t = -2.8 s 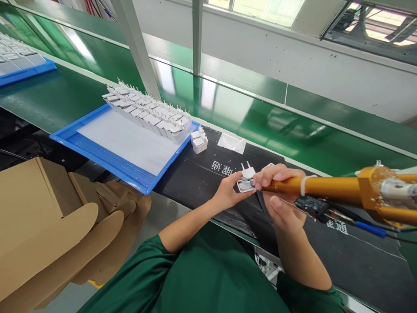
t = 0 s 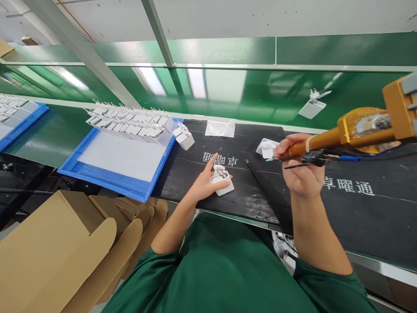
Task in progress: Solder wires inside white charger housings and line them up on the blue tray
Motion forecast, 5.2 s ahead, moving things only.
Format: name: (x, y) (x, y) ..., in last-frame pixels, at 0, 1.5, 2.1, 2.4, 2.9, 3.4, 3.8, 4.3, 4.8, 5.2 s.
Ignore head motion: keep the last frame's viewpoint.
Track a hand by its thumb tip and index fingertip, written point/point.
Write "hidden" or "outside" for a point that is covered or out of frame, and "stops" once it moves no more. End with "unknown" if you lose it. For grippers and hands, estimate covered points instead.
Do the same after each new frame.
orange and silver pneumatic dispensing tool: (362, 130) outside stops
black tweezers: (255, 176) (255, 176) (255, 176) (261, 178) (268, 219) (253, 214) (273, 204) (272, 191) (269, 190) (262, 189)
white charger housing: (222, 181) (228, 174) (232, 181) (232, 191) (233, 191) (234, 194) (229, 182) (216, 174) stops
white charger housing: (313, 107) (267, 104) (264, 134) stops
left hand: (228, 183)/(216, 154) (234, 178)/(225, 150) (240, 184)/(223, 149) (241, 194)/(222, 154) (246, 201)/(225, 157) (245, 203)/(224, 158) (232, 187)/(229, 161) (222, 179)/(210, 150) (220, 174)/(214, 147) (222, 176)/(223, 167)
right hand: (286, 162)/(287, 139) (265, 108)/(272, 92) (257, 176)/(255, 164) (265, 183)/(253, 176) (252, 208)/(245, 197) (244, 204)/(234, 193) (261, 200)/(255, 191) (267, 190)/(260, 184) (262, 188)/(257, 183) (257, 188)/(252, 182)

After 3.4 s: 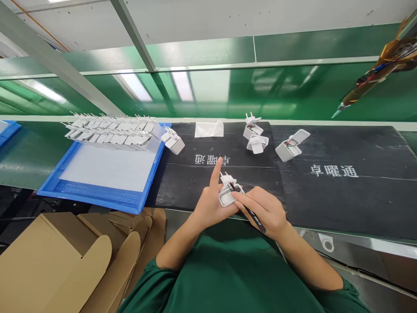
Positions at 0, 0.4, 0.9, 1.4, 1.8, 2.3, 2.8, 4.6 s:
black tweezers: (250, 211) (267, 198) (265, 185) (263, 185) (257, 185) (257, 186) (258, 188) hidden
white charger housing: (229, 194) (224, 182) (210, 176) (209, 173) (211, 175) (190, 155) (181, 147) (112, 157)
white charger housing: (173, 142) (173, 142) (173, 142) (173, 142) (173, 142) (173, 142) (173, 138) (100, 153)
left hand: (241, 202)/(216, 158) (227, 187)/(221, 161) (216, 179)/(201, 152) (214, 175)/(205, 148) (216, 176)/(216, 168) (199, 157)/(190, 146) (188, 153)/(169, 123) (123, 156)/(78, 150)
right hand: (240, 203)/(228, 193) (256, 196)/(249, 188) (261, 185)/(254, 180) (256, 184)/(251, 179) (252, 184)/(246, 179) stops

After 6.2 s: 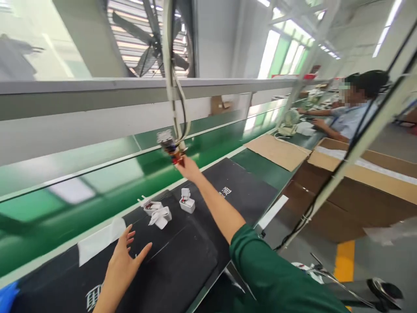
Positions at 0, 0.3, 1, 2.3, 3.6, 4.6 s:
orange and silver pneumatic dispensing tool: hidden (152, 167) (117, 197) (45, 242) outside (68, 225)
white charger housing: (161, 217) (161, 218) (143, 244) (130, 239) (130, 244) (99, 257)
left hand: (149, 242)/(133, 227) (171, 216)/(154, 210) (148, 240)/(144, 223) (150, 235)/(141, 225) (153, 236)/(146, 227) (131, 247)/(123, 237)

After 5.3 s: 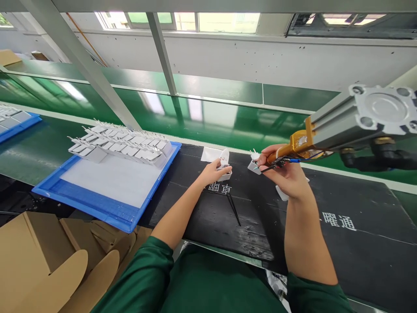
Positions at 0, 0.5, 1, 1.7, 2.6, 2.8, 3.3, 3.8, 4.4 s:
orange and silver pneumatic dispensing tool: (303, 142) (298, 142) (294, 142) (309, 150) (304, 146) (304, 145) (294, 146) (298, 145) (300, 142)
white charger housing: (224, 170) (225, 168) (224, 168) (200, 160) stops
white charger housing: (255, 164) (255, 164) (255, 164) (255, 164) (254, 173) (251, 174) (250, 175) (250, 180) (245, 169)
left hand: (230, 169)/(227, 167) (227, 173)/(230, 162) (228, 172)/(223, 165) (209, 158)/(195, 140) (255, 166)/(255, 160) (249, 163)/(249, 155) (251, 182)/(250, 170) (252, 191)/(250, 179) (251, 176)/(247, 173)
right hand: (260, 167)/(262, 158) (260, 166)/(262, 154) (261, 165)/(262, 155) (286, 172)/(278, 168) (279, 168)/(275, 167) (278, 167)/(275, 167) (265, 176)/(261, 162) (264, 176)/(261, 160) (257, 163)/(260, 152)

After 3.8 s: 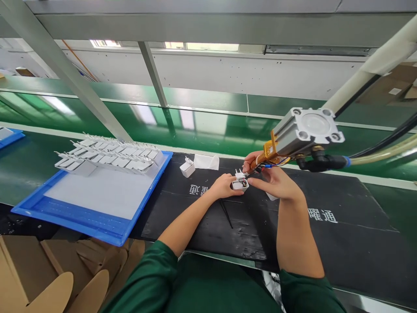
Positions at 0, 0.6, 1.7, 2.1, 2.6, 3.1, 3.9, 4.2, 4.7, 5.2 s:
white charger housing: (239, 183) (233, 173) (234, 175) (225, 170) (226, 171) (228, 171) (226, 172) (227, 174) stops
left hand: (242, 193)/(241, 183) (240, 179)/(236, 176) (241, 180)/(238, 173) (230, 177)/(225, 172) (234, 173)/(231, 169) (235, 178)/(232, 169) (225, 175)/(231, 164) (230, 176)/(231, 169) (231, 176)/(230, 170) (226, 180)/(224, 171)
right hand: (247, 177)/(245, 163) (241, 166)/(243, 156) (240, 181)/(236, 162) (245, 176)/(241, 161) (247, 169)/(246, 155) stops

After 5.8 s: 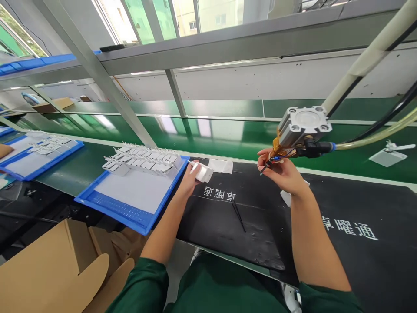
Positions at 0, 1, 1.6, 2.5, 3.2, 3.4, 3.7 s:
orange and silver pneumatic dispensing tool: (280, 145) (287, 146) (283, 143) (312, 182) (290, 163) (283, 156) (275, 150)
white charger housing: (207, 174) (148, 176) (131, 171) stops
white charger housing: (198, 170) (138, 175) (123, 168) stops
white charger housing: (287, 197) (287, 197) (287, 197) (284, 187) (243, 178) stops
left hand: (202, 164)/(200, 161) (158, 182)/(141, 166) (138, 167)/(108, 161) (286, 199)/(284, 185) (241, 188)/(246, 170) (243, 188)/(242, 176) (246, 186)/(244, 178)
right hand: (258, 168)/(259, 159) (262, 170)/(264, 157) (258, 168)/(258, 159) (301, 206)/(289, 195) (275, 182)/(267, 178) (264, 176)/(255, 168) (249, 181)/(248, 156)

